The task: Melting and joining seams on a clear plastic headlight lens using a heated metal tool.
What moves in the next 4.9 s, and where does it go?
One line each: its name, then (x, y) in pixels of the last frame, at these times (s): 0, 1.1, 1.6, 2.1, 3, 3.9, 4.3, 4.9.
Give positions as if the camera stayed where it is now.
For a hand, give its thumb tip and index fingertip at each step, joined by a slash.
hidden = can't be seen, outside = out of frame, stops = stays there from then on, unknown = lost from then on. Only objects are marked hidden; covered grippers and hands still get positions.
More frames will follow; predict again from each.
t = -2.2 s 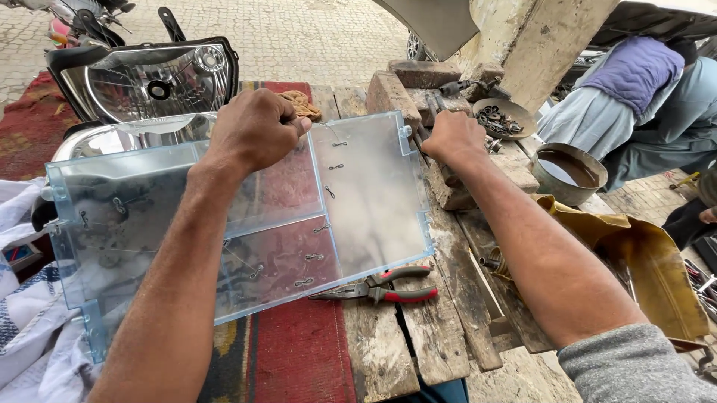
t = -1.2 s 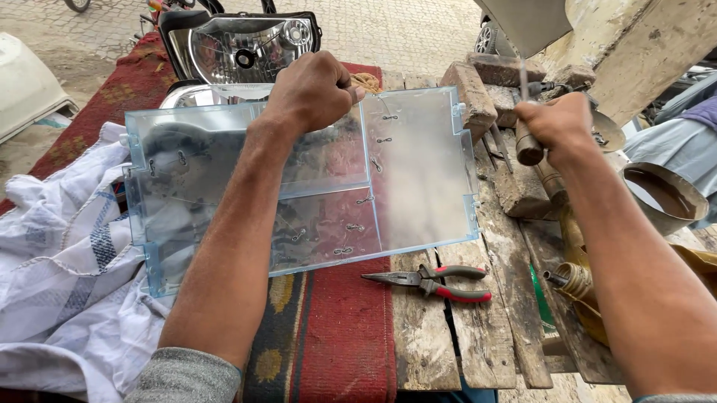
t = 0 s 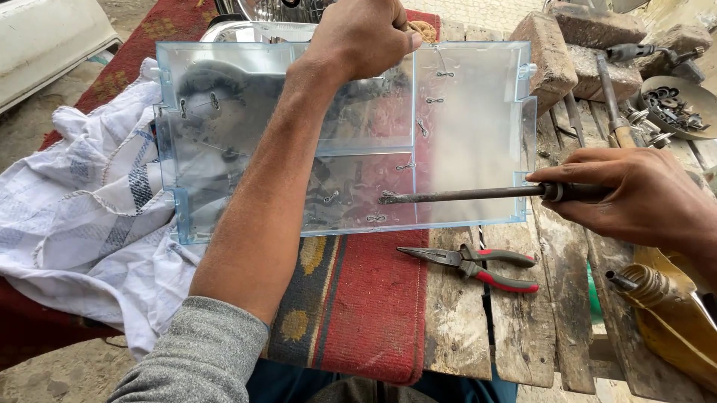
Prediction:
clear blue-edged plastic panel: (345, 139) (344, 138) (342, 140) (346, 141) (351, 151) stops
long metal soldering rod with dark wooden handle: (538, 190) (522, 203) (518, 203) (519, 204) (532, 213) (523, 221) stops
left hand: (414, 41)/(375, 47) (408, 44)/(378, 44) (404, 46)/(375, 43) (409, 45)/(380, 52) (434, 62)/(396, 59) (430, 61)/(390, 69) (431, 61)/(390, 72) (428, 62)/(388, 64)
right hand: (556, 207)/(534, 174) (535, 213)/(513, 189) (531, 209)/(507, 188) (529, 212)/(508, 188) (542, 223)/(519, 198) (534, 226)/(508, 204) (532, 226)/(507, 202) (538, 226)/(512, 205)

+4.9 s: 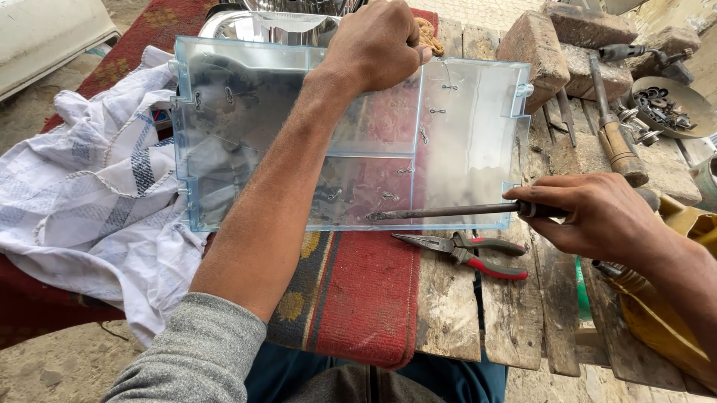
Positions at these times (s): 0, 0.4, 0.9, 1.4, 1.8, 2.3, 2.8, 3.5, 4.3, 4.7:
clear blue-edged plastic panel: (350, 141) (348, 141) (349, 143) (352, 142) (360, 140) (362, 139) (360, 140) (335, 146) stops
long metal soldering rod with dark wooden handle: (515, 207) (516, 205) (522, 207) (504, 203) (478, 205) (481, 205) (482, 204) (689, 73) (612, 100) (608, 107)
left hand: (427, 53)/(388, 53) (429, 50)/(390, 61) (426, 57)/(386, 55) (429, 54)/(390, 58) (432, 51)/(394, 55) (425, 53)/(393, 52) (420, 53)/(394, 55) (431, 57)/(388, 64) (424, 50)/(402, 74) (423, 52)/(402, 74)
right hand: (531, 214)/(506, 193) (532, 211)/(507, 189) (539, 213)/(513, 191) (513, 210)/(495, 190) (489, 211)/(474, 189) (494, 209)/(476, 187) (496, 210)/(477, 189) (669, 93)/(679, 86) (585, 109)/(593, 107) (582, 105)/(598, 107)

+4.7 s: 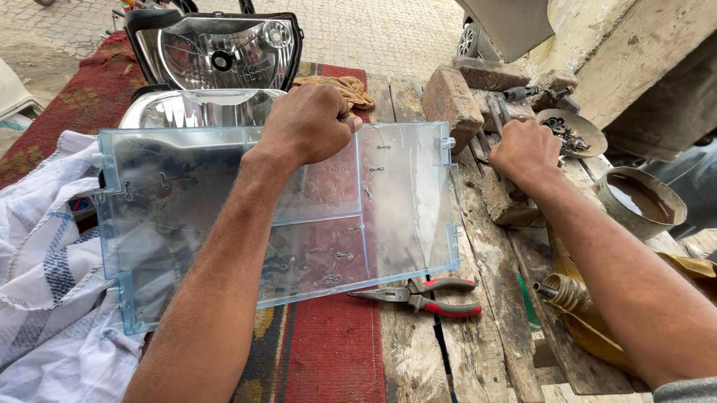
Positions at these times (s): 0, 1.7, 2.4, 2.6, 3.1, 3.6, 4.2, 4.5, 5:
clear blue-edged plastic panel: (282, 218) (304, 211) (307, 210) (306, 211) (307, 212) (312, 211) (311, 211) stops
long metal soldering rod with dark wooden handle: (519, 148) (549, 205) (447, 241) (442, 244) (445, 244) (442, 246) (452, 244) (448, 246) (447, 250)
left hand: (351, 121)/(335, 144) (360, 123)/(320, 126) (361, 123)/(324, 123) (361, 124)/(323, 123) (362, 123)/(326, 128) (360, 124)/(324, 122) (327, 131)/(326, 138) (321, 133)/(318, 120) (320, 134)/(317, 119)
right hand: (498, 147)/(511, 148) (544, 236)/(538, 212) (446, 259)/(443, 239) (440, 260)/(438, 238) (441, 262)/(438, 240) (440, 263)/(438, 241) (448, 264)/(446, 239) (443, 265)/(442, 240) (440, 268)/(440, 247)

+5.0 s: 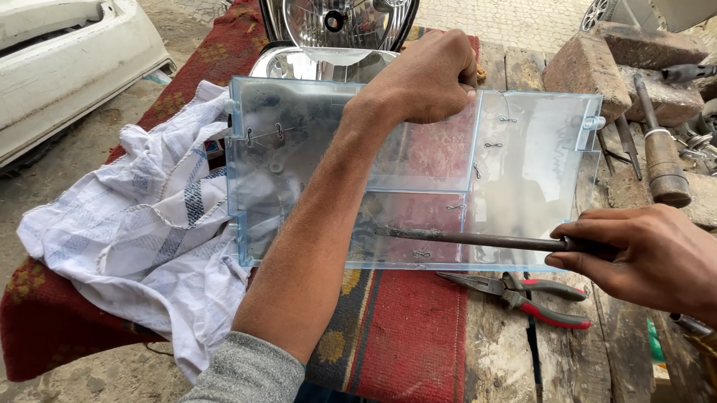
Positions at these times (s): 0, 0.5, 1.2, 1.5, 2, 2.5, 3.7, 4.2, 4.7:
clear blue-edged plastic panel: (409, 177) (408, 177) (407, 178) (406, 177) (399, 180) (391, 189) (419, 182) (424, 186) (425, 185)
long metal soldering rod with dark wooden handle: (560, 245) (550, 249) (569, 251) (572, 242) outside outside (695, 156) outside outside
left hand: (438, 97)/(441, 79) (445, 93)/(441, 84) (444, 93)/(445, 77) (443, 94)/(446, 80) (450, 96)/(442, 93) (475, 102)/(461, 116) (506, 89)/(508, 103) (516, 92)/(519, 102) (524, 93)/(526, 99)
right hand: (549, 264)/(550, 241) (543, 269)/(548, 244) (558, 270)/(561, 246) (564, 261)/(564, 238) (708, 199)/outside outside (688, 142)/(689, 139) (647, 46)/(649, 30) (558, 89)/(549, 81)

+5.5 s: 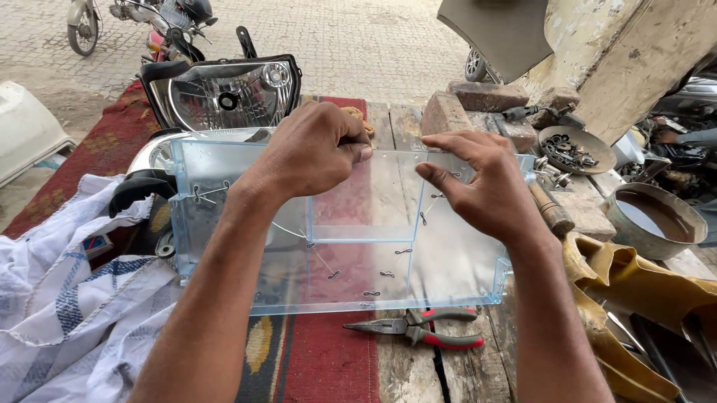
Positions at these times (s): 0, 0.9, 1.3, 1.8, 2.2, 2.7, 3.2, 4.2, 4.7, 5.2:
clear blue-edged plastic panel: (347, 227) (368, 121) (371, 115) (387, 135) (310, 166) (278, 210) (272, 223) (281, 227) stops
long metal soldering rod with dark wooden handle: (540, 196) (540, 196) (540, 196) (540, 196) (540, 196) (540, 196) (530, 175) stops
left hand: (362, 149)/(364, 163) outside (320, 76)/(325, 44) (325, 104)/(323, 64) (287, 79)/(298, 70) (300, 125)/(312, 111) (311, 145)/(326, 133) (330, 149)/(337, 140) stops
right hand: (417, 166)/(418, 143) (483, 85)/(476, 116) (465, 168)/(447, 177) (472, 153)/(451, 155) (382, 232)/(363, 233) (384, 255)/(393, 282) (528, 159)/(533, 160) (530, 177)/(538, 179) (530, 178)/(540, 177) (524, 177)/(540, 176)

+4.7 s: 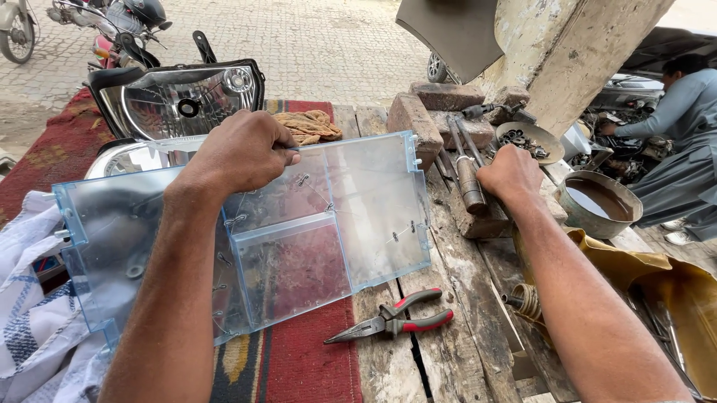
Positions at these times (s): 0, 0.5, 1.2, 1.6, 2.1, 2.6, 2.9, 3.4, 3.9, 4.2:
clear blue-edged plastic panel: (252, 237) (252, 238) (249, 233) (250, 233) (251, 234) (254, 239) (249, 239) (255, 241) (267, 244) (262, 243)
long metal soldering rod with dark wooden handle: (486, 171) (489, 169) (485, 171) (486, 170) (487, 171) (487, 172) (485, 172) (497, 149) (498, 153) (472, 184)
left hand: (296, 155)/(302, 143) (295, 159)/(302, 145) (294, 159)/(300, 145) (295, 158)/(301, 146) (295, 156)/(301, 144) (296, 158)/(302, 146) (295, 158)/(301, 146) (298, 151)/(271, 159) (297, 146)/(254, 159) (305, 153)/(260, 167)
right hand: (490, 173)/(499, 172) (484, 172)/(499, 170) (482, 172)/(498, 170) (482, 171)/(499, 168) (484, 172)/(500, 170) (482, 175)/(502, 174) (478, 175)/(500, 175) (487, 153)/(504, 167) (486, 176)/(499, 162) (478, 199)/(479, 195)

